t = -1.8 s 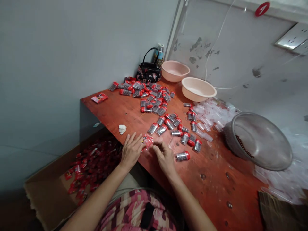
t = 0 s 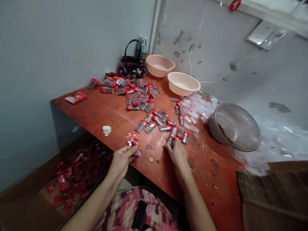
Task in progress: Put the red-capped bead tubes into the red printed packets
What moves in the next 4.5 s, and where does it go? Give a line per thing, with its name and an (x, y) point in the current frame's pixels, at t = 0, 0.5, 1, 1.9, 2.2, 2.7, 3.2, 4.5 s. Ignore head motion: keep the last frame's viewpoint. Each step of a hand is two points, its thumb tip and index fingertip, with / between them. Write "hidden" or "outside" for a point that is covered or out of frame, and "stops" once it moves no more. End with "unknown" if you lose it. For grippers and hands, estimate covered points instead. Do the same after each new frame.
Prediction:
red-capped bead tube: (170, 141) (138, 156) (140, 153) (138, 150) (140, 149) (139, 144) (122, 151) hidden
red printed packet: (134, 144) (130, 143) (133, 144) (137, 143) (139, 142) (138, 142) (123, 148) hidden
left hand: (137, 147)/(136, 150) (130, 140)/(130, 142) (131, 141)/(130, 142) (139, 145)/(141, 146) (141, 147)/(143, 148) (143, 149)/(145, 153) (127, 155)/(131, 155) unknown
right hand: (168, 144)/(174, 139) (143, 163)/(145, 157) (144, 161)/(148, 154) (143, 159)/(146, 154) (144, 158)/(146, 155) (145, 154)/(147, 151) (135, 155)/(138, 154) (136, 141)/(138, 137)

